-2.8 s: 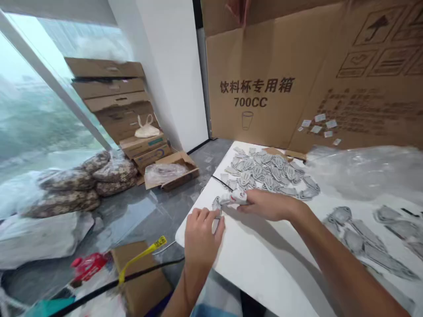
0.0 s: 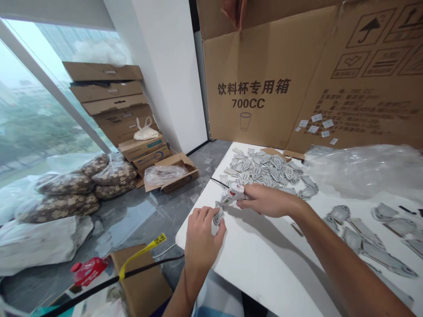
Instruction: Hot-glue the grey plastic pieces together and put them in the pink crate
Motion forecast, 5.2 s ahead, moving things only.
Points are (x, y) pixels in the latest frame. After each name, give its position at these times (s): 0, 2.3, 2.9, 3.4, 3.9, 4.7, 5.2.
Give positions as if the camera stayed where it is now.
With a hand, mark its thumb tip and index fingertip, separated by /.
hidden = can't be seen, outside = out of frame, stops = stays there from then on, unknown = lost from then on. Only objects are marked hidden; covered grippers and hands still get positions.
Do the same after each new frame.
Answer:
white hot glue gun: (235, 194) (292, 121) (414, 94) (422, 85) outside (318, 100) (301, 105)
grey plastic piece: (218, 216) (217, 200) (241, 188) (262, 194) hidden hidden hidden
left hand: (220, 220)/(221, 212) (217, 200)/(216, 194) (247, 188)/(245, 187) (264, 196)/(265, 193) (280, 206)/(284, 203) unknown
right hand: (237, 203)/(249, 205) (279, 130)/(272, 135) (379, 102)/(369, 99) (407, 88)/(374, 93) (419, 80)/(382, 89) (296, 113)/(290, 114) (284, 120)/(282, 115)

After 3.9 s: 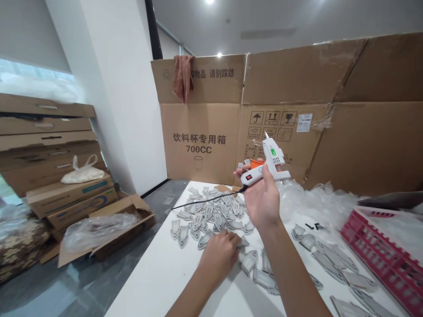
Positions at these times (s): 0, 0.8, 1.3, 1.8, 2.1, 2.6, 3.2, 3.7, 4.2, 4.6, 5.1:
white hot glue gun: (272, 158) (233, 164) (226, 166) (201, 196) (181, 235) (185, 235) (184, 250) (179, 257) stops
grey plastic piece: hidden hidden hidden hidden (151, 308) (165, 285) (158, 285) (158, 283) (160, 282) stops
grey plastic piece: hidden hidden (237, 295) (178, 298) (172, 308) stops
grey plastic piece: hidden hidden (229, 265) (180, 266) (180, 279) stops
grey plastic piece: hidden hidden (245, 271) (194, 280) stops
right hand: (265, 162)/(258, 161) (219, 174)/(221, 171) (214, 177)/(217, 171) (196, 209)/(201, 211) (187, 246)/(193, 245) (188, 245)/(194, 249) (190, 259)/(196, 260) (187, 265)/(192, 266) (184, 268)/(192, 269) stops

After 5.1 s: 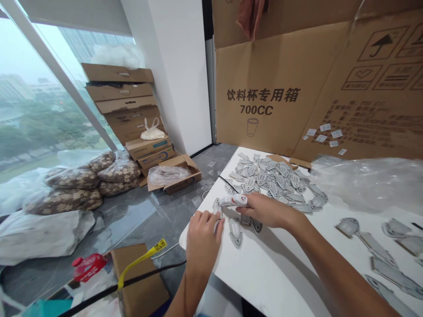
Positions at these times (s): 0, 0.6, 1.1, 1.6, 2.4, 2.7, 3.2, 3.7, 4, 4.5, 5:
white hot glue gun: (234, 201) (240, 191) (269, 153) (255, 162) (238, 196) (237, 197) (238, 197) (238, 197) (238, 197) (241, 194) (270, 153)
grey plastic piece: (217, 212) (217, 212) (221, 218) (223, 216) (220, 215) (220, 216) (219, 218) (220, 218) (220, 217) (221, 216) (224, 204)
left hand: (221, 220)/(222, 217) (217, 220)/(220, 215) (219, 224)/(221, 212) (222, 224)/(218, 206) (220, 221)/(222, 213) (220, 221)/(222, 213) (221, 221)/(222, 213) (220, 221)/(222, 213) (221, 221)/(222, 213) (221, 222)/(224, 211) (221, 227)/(234, 214)
right hand: (238, 209)/(246, 214) (240, 198)/(250, 207) (259, 158)/(263, 172) (249, 170)/(256, 181) (241, 207)/(245, 208) (241, 208)/(247, 209) (241, 209)/(249, 212) (239, 209)/(249, 212) (241, 208)/(252, 212) (243, 198)/(252, 205) (261, 161)/(267, 174)

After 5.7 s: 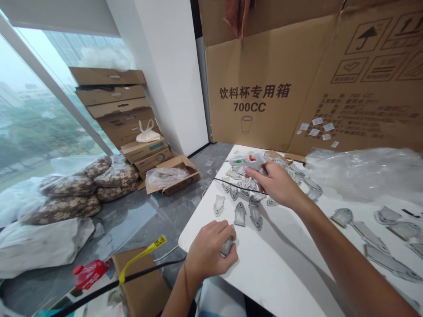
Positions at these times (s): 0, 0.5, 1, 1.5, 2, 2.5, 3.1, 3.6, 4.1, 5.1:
white hot glue gun: (250, 162) (245, 171) (239, 196) (238, 200) (240, 200) (239, 201) (237, 198) (246, 170) (255, 156) (237, 197)
grey plastic piece: (227, 246) (230, 213) (222, 217) (221, 218) (221, 219) (222, 218) (222, 217) (223, 215) (232, 227) (223, 223)
left hand: (230, 245)/(234, 244) (234, 232)/(235, 224) (228, 225)/(230, 227) (228, 225)/(231, 227) (228, 225)/(231, 227) (228, 226)/(230, 227) (228, 225)/(230, 229) (230, 228)/(232, 230) (230, 230)/(233, 213) (226, 224)/(224, 220)
right hand: (245, 168)/(251, 176) (243, 181)/(255, 184) (244, 207)/(254, 206) (244, 209)/(248, 209) (244, 214)/(256, 211) (243, 215)/(256, 211) (243, 208)/(255, 211) (246, 177)/(256, 185) (249, 164)/(258, 177) (243, 206)/(248, 208)

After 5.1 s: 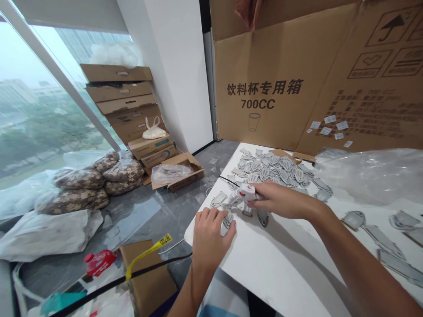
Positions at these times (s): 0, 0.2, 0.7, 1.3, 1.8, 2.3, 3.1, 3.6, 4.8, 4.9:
white hot glue gun: (243, 194) (242, 194) (243, 198) (244, 198) (245, 199) (246, 199) (245, 190) hidden (257, 174) (258, 174)
grey plastic piece: (228, 219) (228, 220) (228, 219) (227, 219) (228, 220) (227, 218) (228, 219) (233, 203) stops
grey plastic piece: (248, 209) (248, 209) (248, 209) (248, 209) (248, 209) (248, 209) (248, 209) (248, 209) (215, 208) (218, 206)
left hand: (231, 221)/(229, 217) (231, 220)/(229, 218) (232, 221)/(230, 218) (232, 221)/(230, 218) (232, 220)/(230, 218) (232, 220)/(230, 218) (229, 221)/(230, 218) (245, 228)/(249, 213) (220, 217)/(224, 223) (221, 218)/(227, 222)
right hand: (249, 204)/(254, 206) (248, 205)/(253, 206) (250, 210)/(251, 209) (249, 208)/(256, 211) (248, 215)/(259, 212) (248, 213)/(259, 211) (249, 194)/(260, 199) unknown

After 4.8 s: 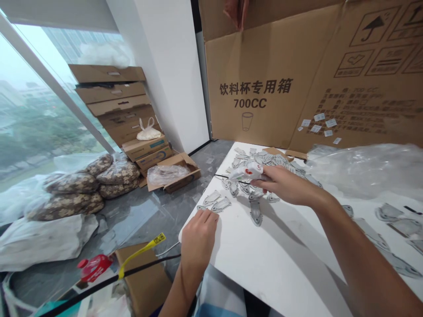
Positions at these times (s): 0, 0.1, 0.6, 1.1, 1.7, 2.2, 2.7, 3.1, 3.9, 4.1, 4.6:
white hot glue gun: (249, 173) (250, 174) (236, 186) (227, 196) (226, 189) (229, 193) (232, 192) (228, 194) (230, 200) stops
grey plastic piece: (204, 209) (207, 207) (214, 207) (213, 214) stops
right hand: (251, 180)/(266, 184) (251, 180)/(267, 184) (241, 194)/(249, 196) (234, 203)/(239, 204) (228, 198)/(234, 202) (231, 200)/(239, 204) (236, 199)/(244, 202) (233, 202)/(234, 203) (238, 206)/(238, 209) stops

